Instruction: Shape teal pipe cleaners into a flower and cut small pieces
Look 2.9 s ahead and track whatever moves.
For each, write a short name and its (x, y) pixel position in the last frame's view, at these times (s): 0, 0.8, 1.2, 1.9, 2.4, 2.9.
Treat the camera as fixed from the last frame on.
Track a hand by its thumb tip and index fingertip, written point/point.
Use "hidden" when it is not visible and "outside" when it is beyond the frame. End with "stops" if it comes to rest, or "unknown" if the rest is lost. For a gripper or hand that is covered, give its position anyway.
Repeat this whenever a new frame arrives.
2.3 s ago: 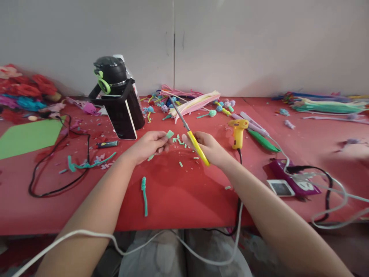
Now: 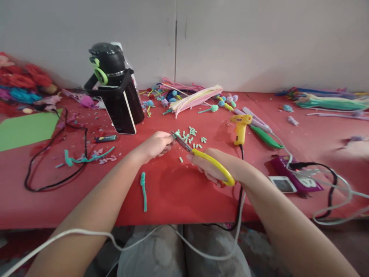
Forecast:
yellow-handled scissors: (197, 153) (196, 154) (197, 154) (197, 121) (197, 136) (189, 144)
light teal pipe cleaner flower: (175, 136) (172, 137) (170, 137) (181, 140) (157, 115) (162, 116)
left hand: (174, 138)/(171, 145) (173, 137)/(171, 145) (172, 136)/(169, 145) (184, 141)/(182, 152) (157, 119)/(160, 128) (161, 120)/(161, 128)
right hand: (194, 169)/(204, 175) (189, 164)/(203, 173) (187, 159)/(204, 173) (179, 137)/(192, 137) (184, 142)/(203, 147) (180, 150)/(200, 152)

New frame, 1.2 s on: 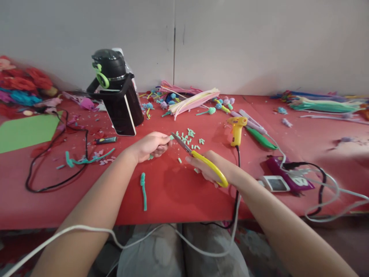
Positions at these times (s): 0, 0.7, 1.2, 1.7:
yellow-handled scissors: (196, 155) (197, 123) (196, 137) (189, 145)
light teal pipe cleaner flower: (171, 138) (180, 141) (158, 117) (162, 118)
left hand: (172, 138)/(170, 146) (183, 142)/(182, 152) (158, 121)/(160, 129) (162, 122)/(162, 130)
right hand: (186, 159)/(203, 173) (179, 138)/(191, 138) (184, 143)/(202, 148) (180, 151)/(200, 152)

